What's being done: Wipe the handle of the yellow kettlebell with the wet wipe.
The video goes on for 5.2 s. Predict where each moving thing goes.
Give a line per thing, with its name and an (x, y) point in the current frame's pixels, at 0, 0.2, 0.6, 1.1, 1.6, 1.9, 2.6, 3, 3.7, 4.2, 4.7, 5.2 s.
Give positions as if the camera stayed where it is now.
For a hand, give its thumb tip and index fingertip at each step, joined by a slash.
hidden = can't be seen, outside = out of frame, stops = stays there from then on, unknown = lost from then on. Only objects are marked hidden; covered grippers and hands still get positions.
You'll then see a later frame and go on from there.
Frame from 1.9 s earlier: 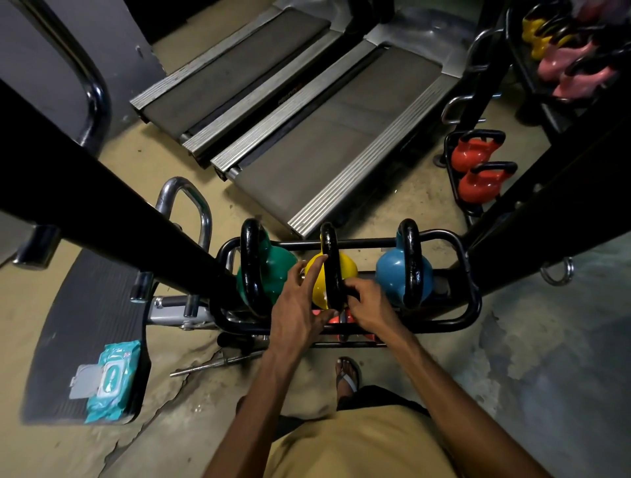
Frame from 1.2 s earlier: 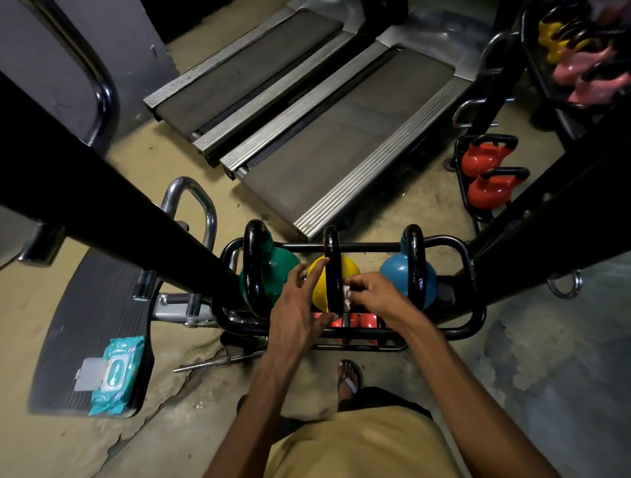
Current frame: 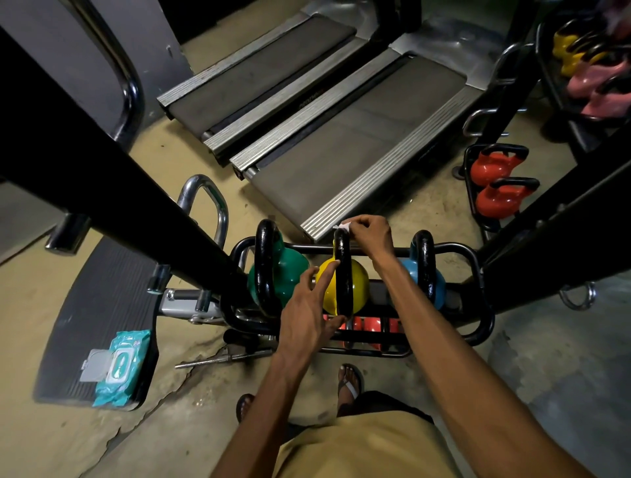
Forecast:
white wet wipe: (343, 227) (341, 225) hidden hidden hidden hidden (341, 255) (337, 304) (359, 299) (356, 291) (354, 277) (353, 236)
left hand: (345, 317)/(332, 256) (346, 317)/(333, 257) (346, 315)/(332, 256) (346, 317)/(332, 259) (339, 308)/(298, 256) (349, 318)/(305, 255) (345, 321)/(324, 243) (322, 311)/(338, 248) (346, 325)/(339, 248) (347, 319)/(337, 246) stops
right hand: (345, 226)/(343, 231) (341, 222)/(343, 225) (327, 229)/(330, 229) (318, 235)/(323, 229) (333, 303)/(330, 297) (332, 234)/(335, 232) (343, 255)/(348, 252) (335, 310)/(339, 306) (351, 302)/(355, 292) (360, 294)/(343, 278) (351, 278)/(344, 272) (350, 238)/(351, 235)

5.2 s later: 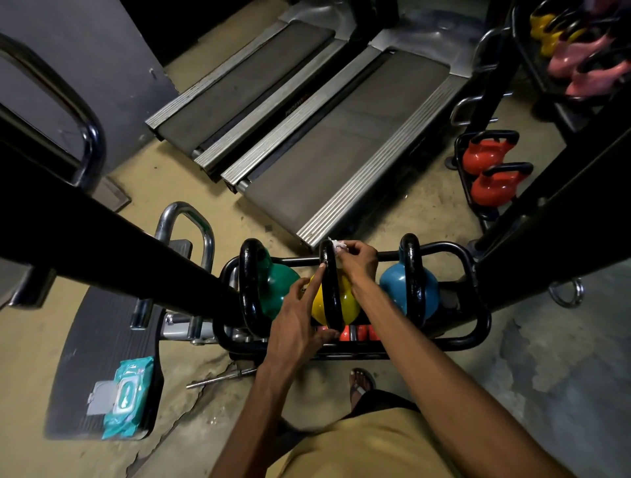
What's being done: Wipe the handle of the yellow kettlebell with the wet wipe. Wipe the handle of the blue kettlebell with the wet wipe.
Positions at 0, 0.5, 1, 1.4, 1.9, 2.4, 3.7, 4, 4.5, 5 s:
white wet wipe: (339, 245) (329, 237) hidden hidden hidden (322, 241) hidden (348, 314) (422, 266) (418, 235)
left hand: (339, 332)/(320, 261) (339, 331)/(320, 262) (338, 334)/(318, 261) (341, 332)/(305, 265) (341, 331)/(295, 269) (338, 336)/(301, 260) (337, 333)/(323, 262) (340, 334)/(322, 263) (405, 341)/(408, 280) (419, 331)/(409, 280)
right hand: (336, 248)/(337, 245) (326, 236)/(326, 239) (311, 243)/(314, 244) (315, 237)/(315, 234) (319, 252)/(320, 246) (327, 240)/(328, 239) (339, 311)/(330, 303) (349, 311)/(346, 301) (430, 268)/(423, 260) (417, 235)/(419, 234)

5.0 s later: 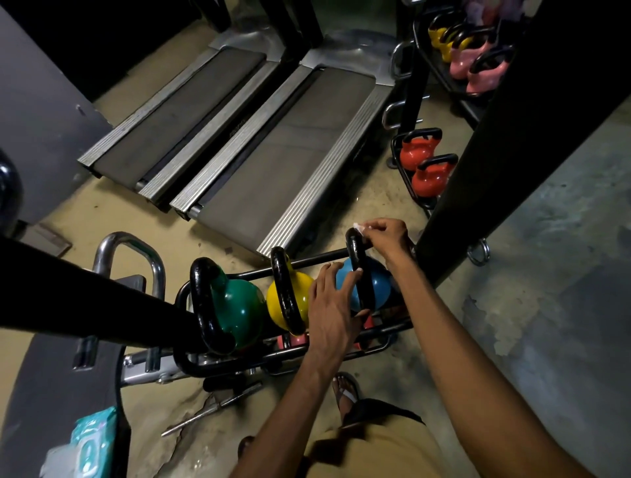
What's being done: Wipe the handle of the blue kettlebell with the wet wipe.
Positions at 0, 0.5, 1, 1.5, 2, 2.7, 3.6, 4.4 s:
white wet wipe: (359, 229) (351, 224) (353, 259) (355, 299) (348, 228) (359, 294) (378, 288) hidden
left hand: (372, 315)/(356, 270) (372, 312)/(356, 270) (373, 314)/(355, 270) (370, 309)/(331, 272) (377, 310)/(330, 264) (345, 313)/(349, 250) (373, 312)/(351, 250) (374, 310)/(351, 249)
right hand: (358, 228)/(360, 227) (346, 228)/(348, 222) (337, 235)/(339, 227) (357, 302)/(356, 290) (350, 227)/(351, 228) (360, 305)/(358, 296) (374, 288)/(370, 278) (369, 272)/(358, 266)

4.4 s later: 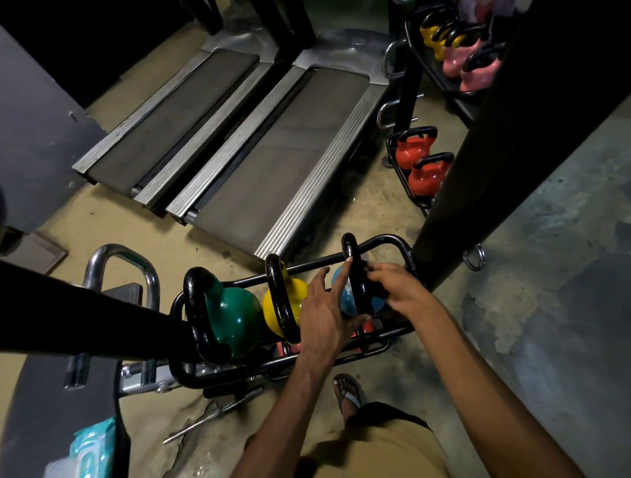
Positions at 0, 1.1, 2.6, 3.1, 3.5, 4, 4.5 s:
white wet wipe: hidden hidden (359, 264) (364, 319) (357, 300) (349, 279) (342, 259)
left hand: (370, 317)/(344, 256) (372, 315)/(344, 258) (362, 322)/(340, 251) (339, 312)/(346, 253) (368, 318)/(347, 254) stops
right hand: (364, 278)/(353, 271) (329, 243)/(333, 230) (358, 263)/(363, 262) (365, 325)/(366, 316) (370, 296)/(364, 287) (362, 281)/(352, 273) (357, 258)/(353, 254)

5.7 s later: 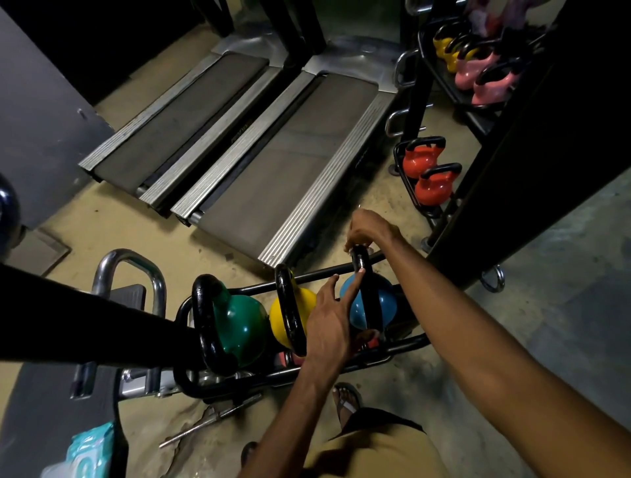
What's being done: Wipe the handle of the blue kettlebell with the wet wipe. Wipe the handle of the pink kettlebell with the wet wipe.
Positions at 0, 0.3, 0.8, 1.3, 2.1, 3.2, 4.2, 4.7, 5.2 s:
white wet wipe: hidden hidden (365, 286) (389, 322) (335, 407) (288, 349) (283, 343) hidden hidden
left hand: (376, 330)/(359, 265) (377, 331)/(359, 266) (371, 332)/(347, 266) (368, 328)/(362, 272) (306, 449)/(305, 410) (291, 372)/(285, 354) stops
right hand: (344, 248)/(354, 245) (343, 251)/(352, 240) (362, 288)/(362, 286) (383, 324)/(388, 316) (334, 408)/(335, 397) (288, 350)/(287, 345) (284, 343)/(283, 340) (279, 336)/(281, 332) (279, 330)/(282, 329)

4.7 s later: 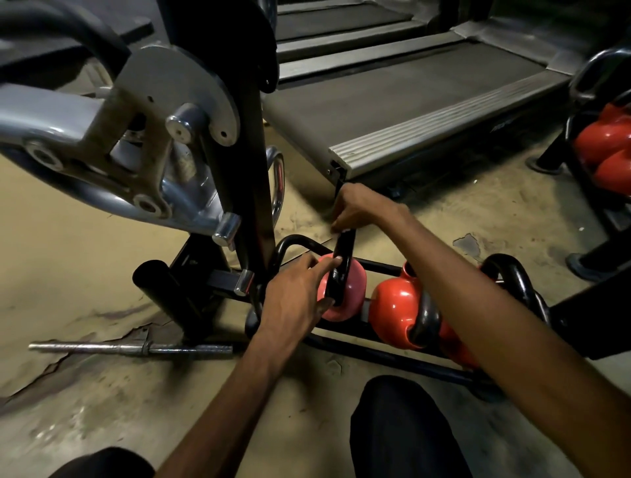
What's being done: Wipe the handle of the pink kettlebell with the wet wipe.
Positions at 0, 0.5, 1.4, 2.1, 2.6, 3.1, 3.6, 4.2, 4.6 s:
white wet wipe: hidden hidden (337, 246) (332, 261) (332, 298) (356, 231) (357, 223) (358, 231) (358, 236)
left hand: (333, 295)/(337, 250) (332, 294)/(338, 249) (333, 295)/(337, 251) (337, 302)/(318, 240) (304, 296)/(337, 245) (334, 298)/(339, 244) stops
right hand: (334, 231)/(339, 227) (336, 222)/(343, 223) (335, 237)/(332, 235) (334, 260)/(325, 257) (337, 305)/(333, 299) (356, 228)/(357, 226) (351, 223)/(356, 230) (352, 250)/(346, 241) (352, 239)/(347, 236)

